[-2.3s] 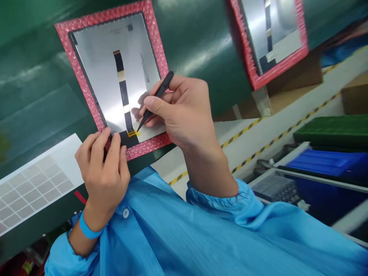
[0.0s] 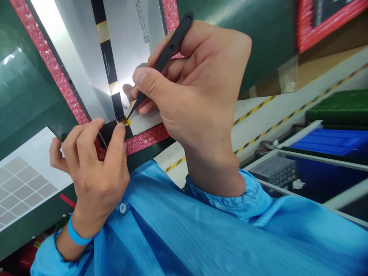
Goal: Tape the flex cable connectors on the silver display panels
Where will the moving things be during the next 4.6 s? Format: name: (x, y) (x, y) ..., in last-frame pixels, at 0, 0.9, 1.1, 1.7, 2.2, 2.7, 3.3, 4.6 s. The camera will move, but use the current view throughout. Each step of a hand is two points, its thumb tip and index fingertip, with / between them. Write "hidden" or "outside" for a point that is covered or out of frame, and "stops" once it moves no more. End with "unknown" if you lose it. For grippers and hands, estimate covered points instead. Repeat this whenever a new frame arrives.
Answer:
black tweezers: (161, 63) (165, 62) (176, 57) (170, 63) (157, 77) (24, 168) (49, 151) (137, 94)
small yellow tape piece: (125, 122) (130, 120) (128, 119) (117, 132) (108, 141) stops
small gray tape patch: (74, 177) (74, 177) (74, 177) (74, 177) (74, 177) (74, 177) (75, 173) (112, 146)
left hand: (116, 146)/(126, 127) (120, 148)/(128, 121) (120, 148)/(126, 122) (119, 152)/(123, 124) (55, 185)/(48, 166) (51, 192)/(24, 180) (74, 179)/(61, 163) (60, 178)/(59, 159)
right hand: (125, 65)/(150, 75) (118, 69)/(146, 70) (128, 63)/(148, 54) (147, 56)/(166, 64) (141, 66)/(159, 72) outside/(34, 161) (27, 168)/(59, 143) (95, 106)/(135, 91)

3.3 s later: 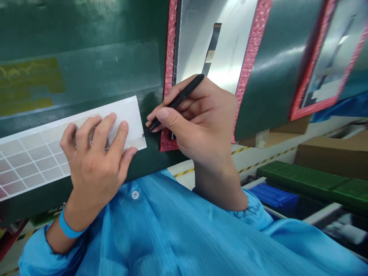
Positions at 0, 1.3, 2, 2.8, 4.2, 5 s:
black tweezers: (174, 104) (301, 79) (258, 73) (263, 72) (267, 71) (257, 81)
small gray tape patch: (138, 143) (193, 125) (191, 119) (188, 120) (185, 121) (185, 121)
left hand: (130, 149)/(130, 128) (123, 142)/(135, 123) (177, 128)/(186, 109) (176, 129)/(191, 120) (177, 130)/(192, 123) (167, 133)/(176, 120)
right hand: (145, 112)/(167, 104) (288, 73)/(269, 82) (230, 71)/(248, 78) (233, 71)/(251, 80) (235, 68)/(250, 82) (231, 76)/(244, 80)

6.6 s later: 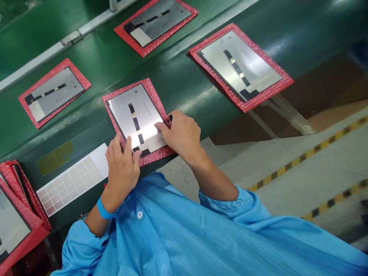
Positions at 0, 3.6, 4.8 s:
black tweezers: (170, 118) hidden (167, 100)
silver display panel on pink bubble wrap: hidden (93, 51) (138, 118)
left hand: (139, 151)/(134, 137) (63, 39)/(72, 47) (101, 182)/(103, 180)

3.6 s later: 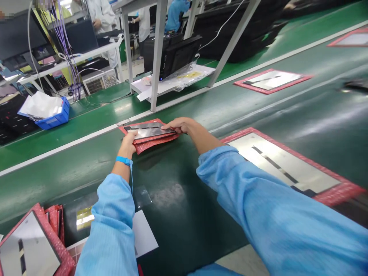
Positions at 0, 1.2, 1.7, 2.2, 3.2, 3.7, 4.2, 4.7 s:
black tweezers: hidden (218, 179) (139, 234) (125, 198) (127, 197) (127, 196) (133, 195) (207, 190)
silver display panel on pink bubble wrap: (149, 131) (187, 189) stops
small yellow tape piece: hidden hidden hidden hidden (122, 210) (122, 211) (124, 211) (198, 210)
left hand: (133, 124)/(135, 126) (148, 256)/(150, 255) (139, 248)/(145, 254) (115, 215)/(118, 205) (114, 216)/(120, 206) (114, 216)/(120, 205) (111, 213)/(116, 203) (183, 223)/(183, 211)

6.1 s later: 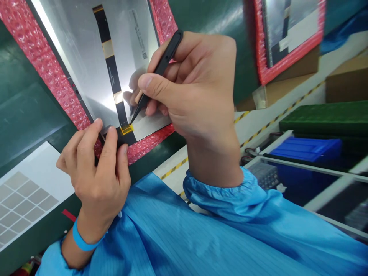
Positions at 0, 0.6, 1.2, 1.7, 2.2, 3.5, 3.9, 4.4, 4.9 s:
black tweezers: (157, 76) (170, 69) (160, 93) outside outside (146, 80) (147, 79) (148, 79) (151, 77)
small yellow tape piece: (127, 129) (130, 127) (129, 139) (129, 139) (129, 139) hidden hidden hidden hidden
small gray tape patch: hidden hidden hidden (32, 183) (32, 187) (125, 132) (126, 131) (129, 131) (130, 131)
left hand: (120, 151)/(122, 130) (127, 152)/(133, 129) (71, 196)/(58, 174) (62, 200)/(23, 186) (66, 195)/(23, 183) (108, 148)/(112, 132) (112, 150)/(115, 133) (115, 152)/(123, 135) (127, 155)/(130, 131)
right hand: (120, 70)/(151, 82) (144, 67)/(167, 76) (137, 90)/(149, 94) outside/(13, 164) outside/(4, 163) (113, 77)/(140, 80) (118, 86)/(144, 83) (116, 84)/(146, 85) (109, 87)/(149, 85)

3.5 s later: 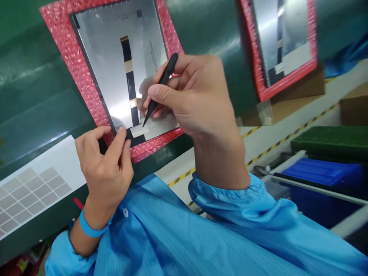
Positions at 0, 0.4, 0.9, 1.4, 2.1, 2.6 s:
black tweezers: (160, 89) (161, 88) (162, 88) (165, 87) (184, 86) (169, 81)
silver display panel on pink bubble wrap: (128, 71) (128, 71) (128, 71) (128, 71) (128, 71) (122, 95)
left hand: (122, 144)/(126, 130) (125, 145)/(130, 131) (127, 148)/(136, 133) (137, 152)/(142, 130) (132, 157)/(134, 133) (101, 105)/(86, 99)
right hand: (137, 85)/(155, 89) (137, 92)/(158, 91) (136, 91)/(160, 93) (133, 92)/(163, 93) (173, 75)/(181, 80) (159, 63)/(163, 80)

